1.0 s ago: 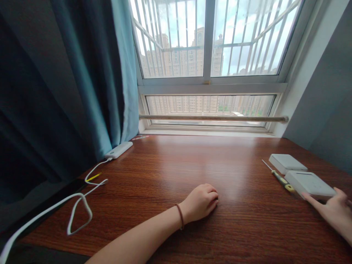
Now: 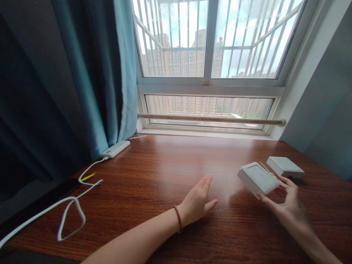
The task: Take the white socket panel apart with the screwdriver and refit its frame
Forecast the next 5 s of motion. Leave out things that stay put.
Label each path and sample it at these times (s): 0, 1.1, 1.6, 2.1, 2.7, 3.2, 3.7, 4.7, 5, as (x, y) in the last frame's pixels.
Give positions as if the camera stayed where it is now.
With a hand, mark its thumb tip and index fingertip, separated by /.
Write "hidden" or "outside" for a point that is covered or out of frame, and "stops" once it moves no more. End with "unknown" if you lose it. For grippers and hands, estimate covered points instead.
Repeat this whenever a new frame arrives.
white socket panel: (259, 180) (212, 180) stops
white square socket frame: (260, 177) (215, 176) (217, 176) (216, 177) (215, 177) (215, 177) (216, 175) (235, 173) (234, 176)
right hand: (252, 192)/(271, 175) (224, 198)/(226, 182) (223, 200)/(225, 183) (223, 199)/(224, 184) (223, 199)/(226, 181) (222, 199)/(223, 181) (223, 198)/(225, 179) (232, 198)/(232, 194) (230, 199)/(232, 197)

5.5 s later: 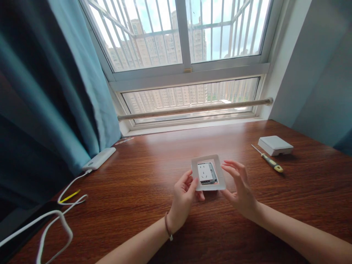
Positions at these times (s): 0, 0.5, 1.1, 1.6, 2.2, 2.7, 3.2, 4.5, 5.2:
white square socket frame: (208, 173) (205, 172) (235, 152) stops
yellow and gray screwdriver: (268, 160) (268, 160) (268, 160) (268, 160) (243, 164) (226, 167) (211, 230) (176, 151) (175, 152)
left hand: (199, 178)/(199, 171) (202, 179)/(200, 171) (213, 200)/(217, 198) (214, 206)/(220, 205) (217, 214)/(222, 211) (213, 207)/(224, 197) (214, 220)/(226, 217) (186, 155)/(184, 148) (187, 156)/(186, 148)
right hand: (221, 184)/(222, 168) (220, 186)/(212, 186) (243, 155)/(241, 156) (242, 158)/(241, 160) (266, 157)/(266, 153) (232, 162)/(230, 157) (217, 205)/(212, 195) (204, 185)/(201, 164) unknown

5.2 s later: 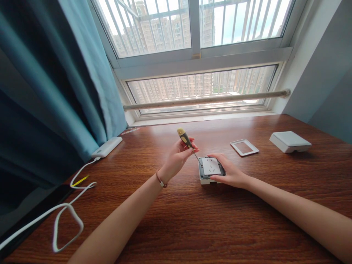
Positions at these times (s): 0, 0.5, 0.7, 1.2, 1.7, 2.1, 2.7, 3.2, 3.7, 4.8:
yellow and gray screwdriver: (188, 144) (192, 144) (190, 151) (186, 149) (190, 143) (188, 147) (185, 147) (190, 145) (194, 141) (206, 145)
left hand: (196, 148)/(194, 140) (200, 152)/(197, 144) (204, 158)/(198, 152) (201, 151)/(197, 144) (198, 150)/(198, 142) (201, 152)/(197, 144) (200, 152)/(194, 146) (198, 152)/(198, 142) (203, 146)/(202, 142) (217, 150)/(213, 151)

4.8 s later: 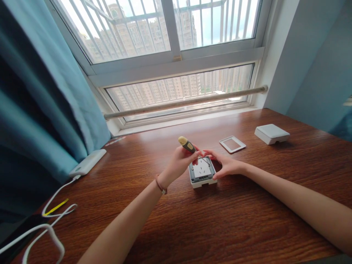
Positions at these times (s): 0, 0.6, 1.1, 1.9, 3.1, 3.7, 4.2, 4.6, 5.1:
yellow and gray screwdriver: (192, 149) (196, 150) (191, 150) (190, 152) (182, 162) stops
left hand: (204, 153)/(201, 153) (207, 157)/(206, 151) (205, 154)/(200, 147) (205, 157)/(202, 151) (191, 160)/(188, 162) (194, 161)/(189, 164) (196, 166)/(190, 165) stops

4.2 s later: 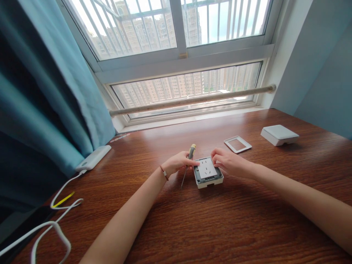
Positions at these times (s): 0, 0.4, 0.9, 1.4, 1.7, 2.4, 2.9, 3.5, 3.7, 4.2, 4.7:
white socket panel: (208, 172) (208, 172) (209, 172) (209, 175) (208, 177) (211, 176) (211, 179) (211, 178) (212, 179) (212, 181) (214, 181)
left hand: (201, 165)/(194, 163) (202, 166)/(196, 162) (201, 164)/(195, 163) (200, 165)/(195, 165) (197, 167)/(194, 165) (200, 167)/(196, 165) (199, 168)/(195, 166) (200, 168)/(198, 166) (202, 168)/(200, 166) (200, 166)/(195, 164) (198, 173)/(197, 168)
right hand: (215, 164)/(214, 167) (217, 158)/(214, 163) (217, 150)/(219, 150) (201, 169)/(199, 170) (198, 167)/(194, 169) (197, 163)/(196, 164) (200, 168)/(199, 171) (202, 167)/(197, 168) (203, 169)/(198, 171) stops

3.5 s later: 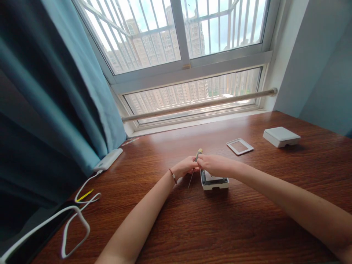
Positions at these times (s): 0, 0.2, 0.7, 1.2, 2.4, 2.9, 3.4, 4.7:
yellow and gray screwdriver: (196, 161) (196, 162) (194, 160) (195, 163) (194, 170) (193, 169) stops
right hand: (205, 167)/(200, 167) (205, 168)/(201, 170) (204, 168)/(203, 168) (206, 169)/(203, 170) (219, 195)/(213, 168) (221, 190)/(215, 161) (222, 190)/(217, 164) (218, 190)/(216, 168)

